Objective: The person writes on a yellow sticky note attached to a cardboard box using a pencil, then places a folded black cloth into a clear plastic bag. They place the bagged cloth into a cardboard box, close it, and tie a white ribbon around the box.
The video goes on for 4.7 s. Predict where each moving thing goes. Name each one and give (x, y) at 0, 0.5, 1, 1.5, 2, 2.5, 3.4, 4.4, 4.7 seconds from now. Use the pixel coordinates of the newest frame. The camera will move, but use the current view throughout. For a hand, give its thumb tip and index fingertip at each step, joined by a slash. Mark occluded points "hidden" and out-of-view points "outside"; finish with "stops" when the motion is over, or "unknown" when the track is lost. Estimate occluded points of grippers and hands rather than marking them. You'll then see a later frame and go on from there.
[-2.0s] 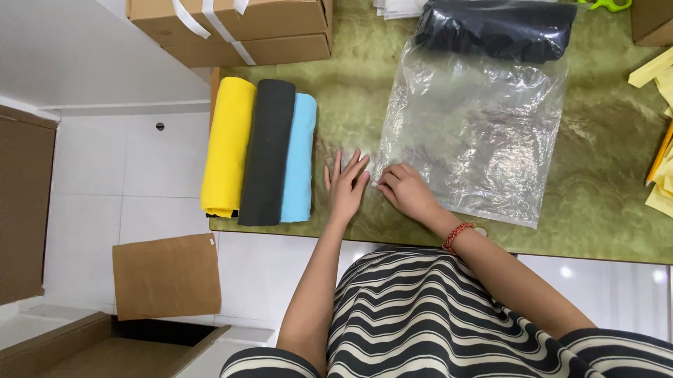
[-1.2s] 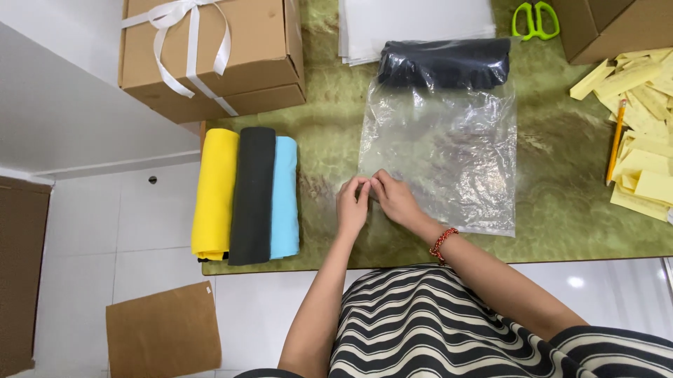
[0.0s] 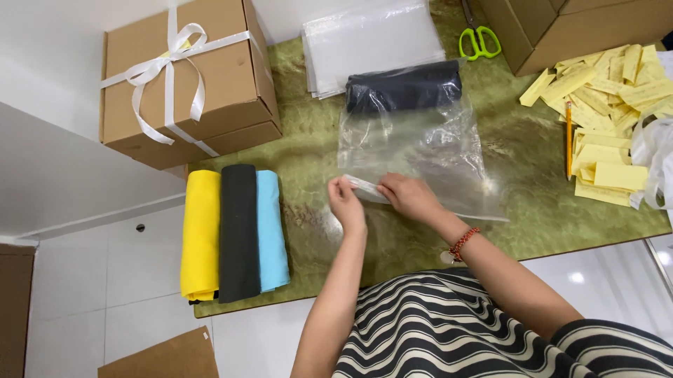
clear plastic bag with rolled black cloth: (410, 136) (401, 138) (401, 154) (402, 155) (402, 94) (408, 104) (407, 182) (411, 174) (415, 184)
left hand: (343, 179)/(347, 179) (324, 174)/(330, 176) (320, 174)/(331, 181) (335, 152)/(333, 153) (326, 84)/(331, 86) (330, 99)/(334, 107) (328, 179)/(326, 187) (362, 153)/(341, 147) (357, 155)/(345, 141)
right hand: (379, 187)/(386, 191) (479, 180)/(479, 181) (486, 154)/(482, 152) (462, 150)/(465, 153) (491, 71)/(487, 76) (507, 99)/(499, 96) (481, 165)/(487, 174) (473, 121)/(467, 144) (495, 129)/(485, 143)

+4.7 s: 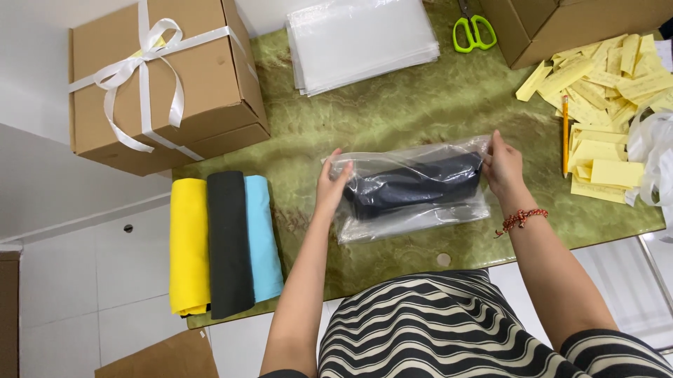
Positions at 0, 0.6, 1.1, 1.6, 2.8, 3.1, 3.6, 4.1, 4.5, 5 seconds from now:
left hand: (353, 164)/(339, 148) (318, 157)/(322, 153) (366, 202)/(340, 185) (358, 211)/(346, 209) (460, 93)/(461, 87) outside outside unknown
right hand: (496, 132)/(486, 146) (496, 124)/(479, 134) (450, 177)/(463, 158) (460, 167)/(469, 172) (633, 84)/(616, 81) outside unknown

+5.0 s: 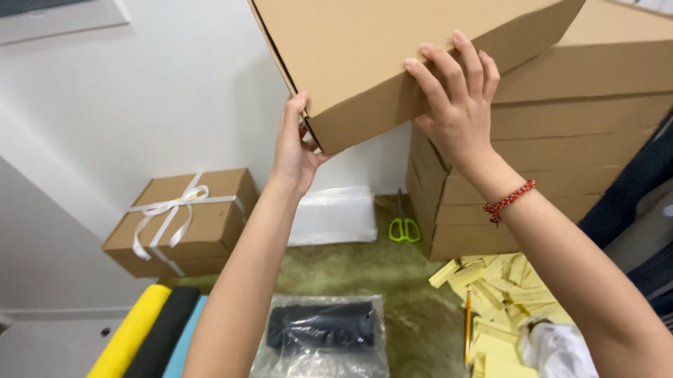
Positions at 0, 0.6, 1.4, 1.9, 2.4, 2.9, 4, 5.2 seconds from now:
clear plastic bag with rolled black cloth: (323, 334) (323, 334) (323, 334) (323, 334) (323, 334) (323, 334) (329, 341) (327, 269)
plain cardboard mailer box: (405, 53) (321, 195) (328, 254) (332, 235) (335, 225) (338, 234) (341, 227) (341, 227)
left hand: (304, 101)/(312, 101) (228, 220)/(245, 226) (245, 262)/(259, 272) (248, 261)/(252, 267) (247, 266)/(255, 265) (245, 286)/(254, 288) (274, 335)/(259, 331) (261, 269)/(264, 254)
right hand: (430, 94)/(412, 64) (335, 248)/(311, 211) (304, 287)/(297, 280) (305, 187)/(294, 181) (312, 153)/(303, 124) (328, 217)/(334, 195) (364, 331)/(378, 344) (362, 270)/(367, 261)

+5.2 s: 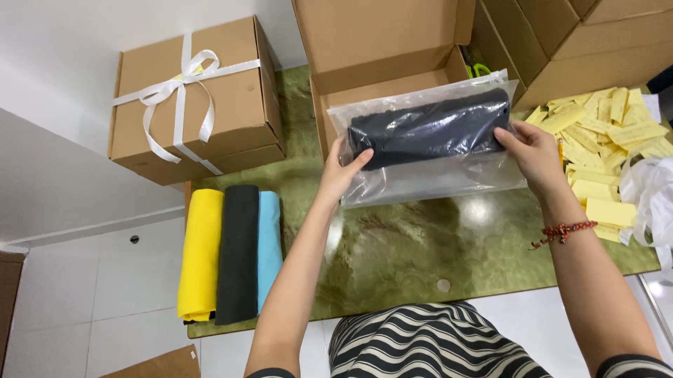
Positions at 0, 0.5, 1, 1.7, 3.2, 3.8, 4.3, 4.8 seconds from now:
clear plastic bag with rolled black cloth: (428, 139) (397, 128) (395, 143) (395, 143) hidden hidden hidden hidden
plain cardboard mailer box: (394, 84) (394, 84) (391, 84) (393, 103) (394, 152) (398, 154) (404, 152) (404, 159)
left hand: (369, 151)/(349, 133) (363, 122)/(344, 123) (329, 160)/(322, 136) (316, 182)/(309, 168) (315, 199)/(305, 191) (319, 173)/(308, 171) (310, 165)/(301, 142) (260, 153)/(283, 162)
right hand: (496, 132)/(493, 121) (431, 107)/(444, 100) (451, 23)/(462, 3) (478, 67)/(482, 50) (484, 234)/(488, 202) (469, 164)/(474, 167) (492, 154)/(489, 141) (584, 125)/(512, 106)

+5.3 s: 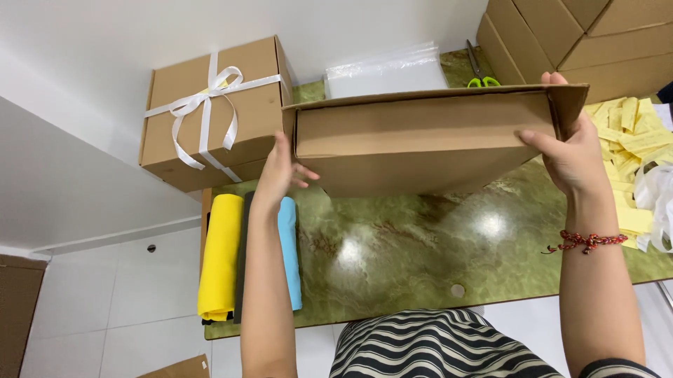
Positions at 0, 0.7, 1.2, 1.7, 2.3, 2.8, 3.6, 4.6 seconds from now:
plain cardboard mailer box: (426, 136) (422, 123) (422, 121) (422, 120) (459, 117) (473, 117) (479, 127) (494, 163)
left hand: (286, 136)/(288, 131) (313, 133)/(285, 113) (313, 134)/(285, 101) (319, 124)/(283, 106) (357, 130)/(322, 102) (395, 143)/(347, 116) (392, 149)/(361, 124) (388, 196)/(365, 176)
right hand: (526, 133)/(549, 81) (515, 113)/(533, 80) (514, 112)/(534, 71) (512, 109)/(539, 60) (615, 61)/(625, 89) (646, 55)/(654, 78) (624, 81)/(630, 64) (659, 155)/(660, 129)

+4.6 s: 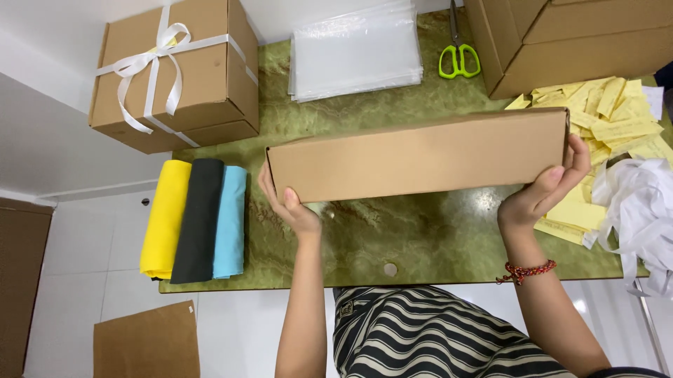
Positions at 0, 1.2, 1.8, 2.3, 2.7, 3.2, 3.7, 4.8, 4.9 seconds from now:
plain cardboard mailer box: (419, 155) (399, 156) stops
loose white ribbon: (636, 210) (660, 219) outside (601, 224) (549, 231) (497, 284) (371, 294) (224, 366) (233, 355)
left hand: (286, 187)/(272, 163) (424, 196)/(430, 191) (534, 251)/(568, 223) (426, 212)/(426, 214) (320, 232)/(325, 247) (422, 291)/(431, 290) (230, 360)/outside (218, 377)/(224, 371) outside
right hand: (557, 171)/(571, 139) (590, 252)/(612, 243) (545, 237)/(541, 237) (597, 243)/(605, 230) (569, 216)/(549, 201) (380, 327)/(367, 336) (432, 266)/(426, 257) outside/(226, 366) outside/(261, 335)

